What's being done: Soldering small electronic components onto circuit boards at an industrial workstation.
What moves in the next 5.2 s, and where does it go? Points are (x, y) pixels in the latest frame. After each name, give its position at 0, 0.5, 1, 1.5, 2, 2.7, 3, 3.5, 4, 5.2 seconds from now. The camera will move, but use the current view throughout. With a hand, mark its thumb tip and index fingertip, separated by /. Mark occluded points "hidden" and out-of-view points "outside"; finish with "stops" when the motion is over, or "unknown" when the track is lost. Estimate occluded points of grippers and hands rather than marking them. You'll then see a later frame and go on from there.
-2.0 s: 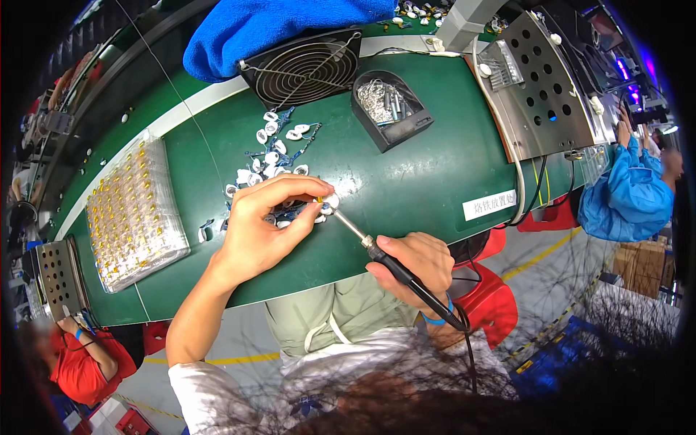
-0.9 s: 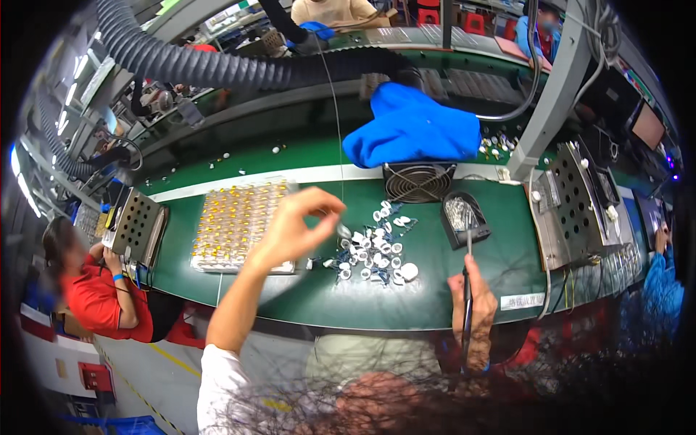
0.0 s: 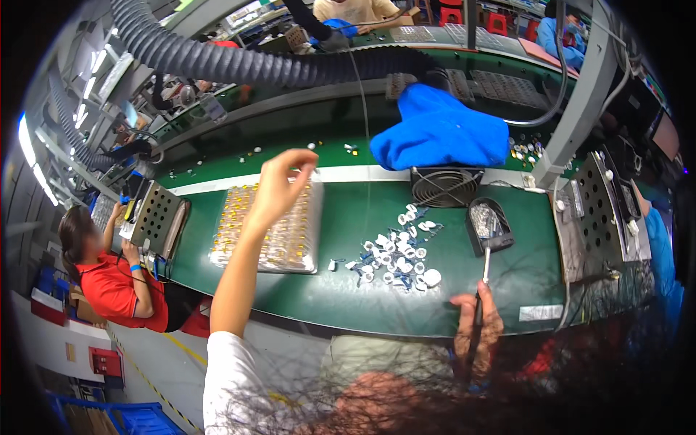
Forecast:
black-handled soldering iron: (481, 304) (454, 301) (448, 299) (453, 296) (463, 309) (458, 331) stops
white earbud shell with circuit board: (313, 169) (422, 272) (428, 275) stops
small yellow button battery: hidden hidden hidden (247, 190) (391, 242) (421, 271) stops
left hand: (309, 169)/(311, 159) (413, 274)/(418, 265) (307, 243)/(311, 231) (244, 193)/(243, 185) (383, 249)/(388, 237) (412, 272)/(421, 267) (411, 272)/(420, 267) unknown
right hand: (458, 303)/(473, 283) (434, 299)/(439, 292) (430, 298)/(431, 289) (431, 297)/(438, 284) (442, 306)/(449, 287) (443, 327)/(460, 308) (441, 327)/(457, 308) (440, 327)/(455, 308) (445, 328)/(461, 312) (439, 327)/(455, 308)

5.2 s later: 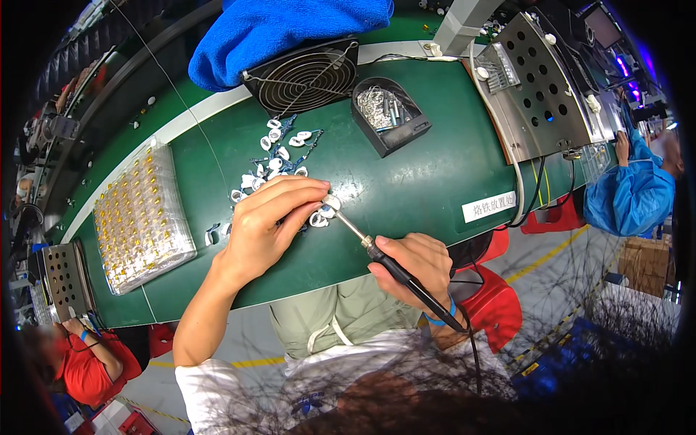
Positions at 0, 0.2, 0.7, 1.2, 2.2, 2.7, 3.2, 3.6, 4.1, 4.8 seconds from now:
black-handled soldering iron: (390, 265) (393, 265) (391, 267) (389, 266) (389, 264) (390, 264) (395, 266) (421, 192) (412, 206) (423, 215)
white earbud shell with circuit board: (327, 209) (328, 209) (329, 210) (329, 210) (329, 210) (330, 210) (330, 210) (321, 216) (123, 138) (138, 101)
right hand: (369, 263)/(381, 236) (372, 263)/(385, 237) (371, 262)/(382, 238) (369, 263)/(379, 237) (369, 263)/(380, 236) (369, 261)/(380, 236) (372, 263)/(384, 237) (396, 192)/(408, 153) (387, 205)/(397, 172) (396, 210)/(411, 183)

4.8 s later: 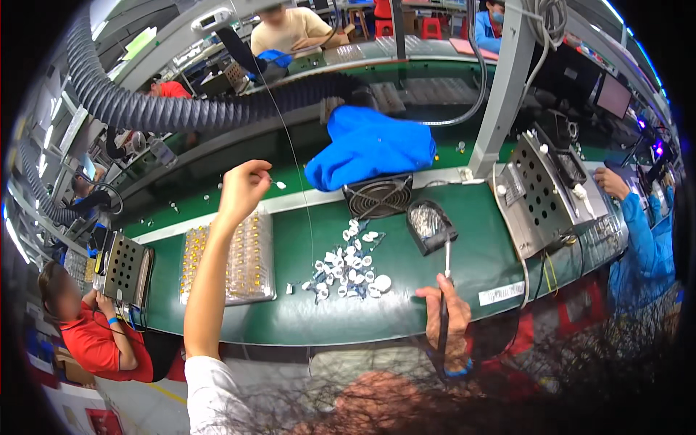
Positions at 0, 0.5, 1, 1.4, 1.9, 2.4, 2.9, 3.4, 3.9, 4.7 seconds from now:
black-handled soldering iron: (446, 297) (421, 300) (405, 301) (416, 299) (422, 300) (423, 301) (424, 301) (410, 305) (432, 319) (419, 330)
white earbud shell with circuit board: (268, 174) (381, 284) (384, 284) (383, 283) (384, 283) (384, 283) (384, 283) (385, 284) (377, 284) (379, 286)
white earbud shell with circuit board: hidden hidden hidden (215, 196) (261, 203) (306, 247) stops
small yellow button battery: hidden hidden hidden hidden hidden (214, 224) (254, 235) (310, 257) (370, 278) (377, 281)
left hand: (264, 176)/(266, 166) (373, 287)/(377, 278) (317, 262)/(321, 251) (215, 196)/(217, 186) (259, 203)/(263, 197) (209, 227)/(213, 218) (250, 239)/(253, 231) (372, 300)/(381, 292) (362, 281)/(366, 275) (372, 281)/(378, 277)
right hand: (427, 294)/(438, 272) (402, 298)/(406, 284) (392, 305)/(387, 291) (397, 305)/(398, 288) (400, 307)/(401, 291) (402, 305)/(403, 288) (399, 304)/(407, 289) (382, 306)/(387, 282) (409, 323)/(420, 295) (402, 329)/(416, 312)

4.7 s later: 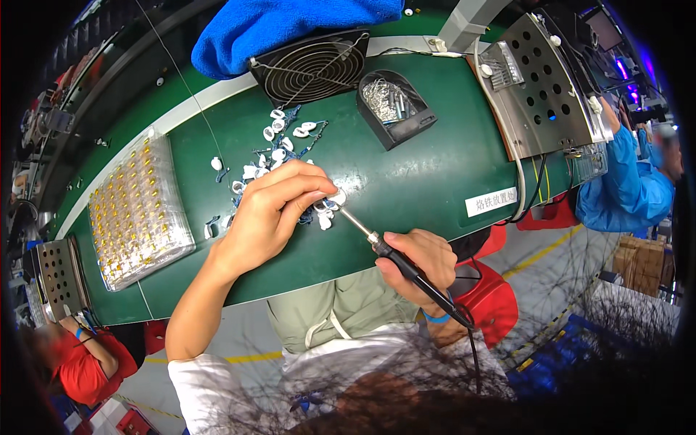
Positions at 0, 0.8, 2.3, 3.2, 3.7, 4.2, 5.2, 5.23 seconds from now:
black-handled soldering iron: (397, 259) (397, 261) (398, 261) (396, 261) (395, 262) (395, 261) (410, 211) (408, 212)
white earbud shell with circuit board: (332, 202) (332, 203) (331, 204) (333, 203) (333, 204) (333, 204) (191, 141) (186, 122)
small yellow button battery: (327, 195) hidden (326, 197) (329, 198) (328, 199) (329, 199) (187, 133) (184, 116)
left hand: (320, 195)/(328, 188) (322, 199)/(331, 189) (318, 202)/(327, 187) (320, 200)/(327, 188) (320, 203)/(327, 191) (322, 203)/(327, 190) (186, 142)/(190, 127) (181, 128)/(184, 112)
right hand: (373, 259)/(389, 233) (378, 260)/(389, 233) (375, 260)/(388, 237) (375, 261)/(389, 237) (375, 261)/(388, 237) (374, 261)/(388, 238) (381, 208)/(396, 174) (380, 208)/(395, 175)

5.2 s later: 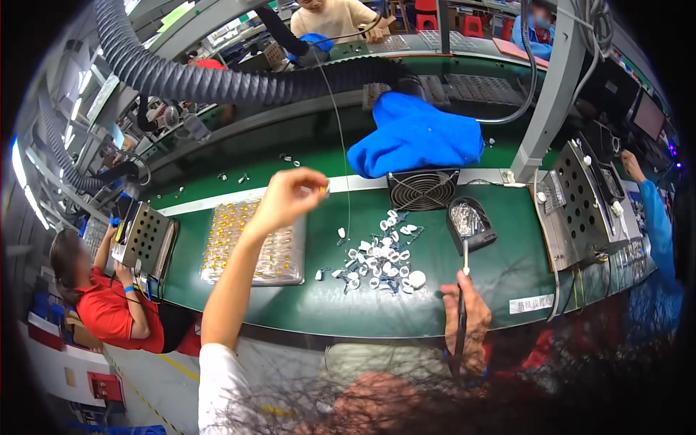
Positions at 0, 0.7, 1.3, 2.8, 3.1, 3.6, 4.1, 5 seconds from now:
black-handled soldering iron: (463, 300) (469, 311) (437, 309) (446, 303) (452, 309) (457, 336) (445, 336) (447, 338)
white earbud shell with circuit board: hidden (330, 188) (410, 280) stops
small yellow button battery: hidden hidden hidden (229, 205) (331, 227) (412, 267) stops
left hand: (319, 196)/(324, 186) (324, 196)/(325, 186) (399, 286)/(398, 281) (224, 208)/(226, 198) (316, 231)/(324, 223) (405, 274)/(413, 267) stops
right hand: (444, 295)/(459, 271) (447, 307)/(450, 297) (415, 313)/(424, 304) (420, 308)/(430, 298) (431, 308)/(436, 294) (439, 337)/(457, 313) (427, 333)/(445, 315) (431, 334)/(447, 316)

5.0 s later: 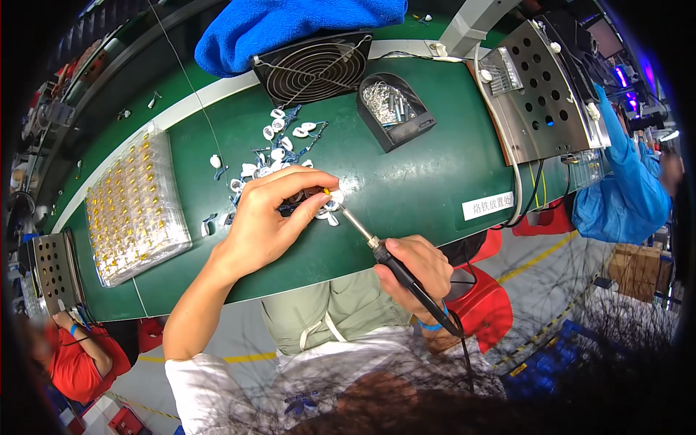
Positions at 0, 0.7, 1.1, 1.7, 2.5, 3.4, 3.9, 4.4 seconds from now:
black-handled soldering iron: (395, 266) (387, 267) (393, 268) (390, 267) (400, 262) (407, 207) (396, 231) (364, 228)
white earbud shell with circuit board: (332, 203) (333, 203) (333, 204) (332, 204) (324, 202) (200, 113) (145, 74) (145, 74)
small yellow button battery: (326, 191) (328, 190) (328, 192) (325, 195) (318, 194) (201, 117) (149, 85) (149, 85)
white earbud shell with circuit board: hidden hidden hidden hidden hidden hidden (240, 165) (317, 205)
left hand: (323, 197)/(330, 182) (324, 197)/(330, 180) (321, 199)/(331, 179) (319, 203)/(332, 182) (315, 202)/(326, 183) (198, 83)/(200, 81) (231, 168)/(225, 159) (306, 210)/(309, 202)
right hand: (373, 263)/(389, 241) (367, 264)/(381, 243) (370, 264)/(386, 242) (369, 264)/(383, 241) (379, 263)/(396, 235) (380, 208)/(392, 176) (371, 231)/(371, 214) (344, 232)/(344, 225)

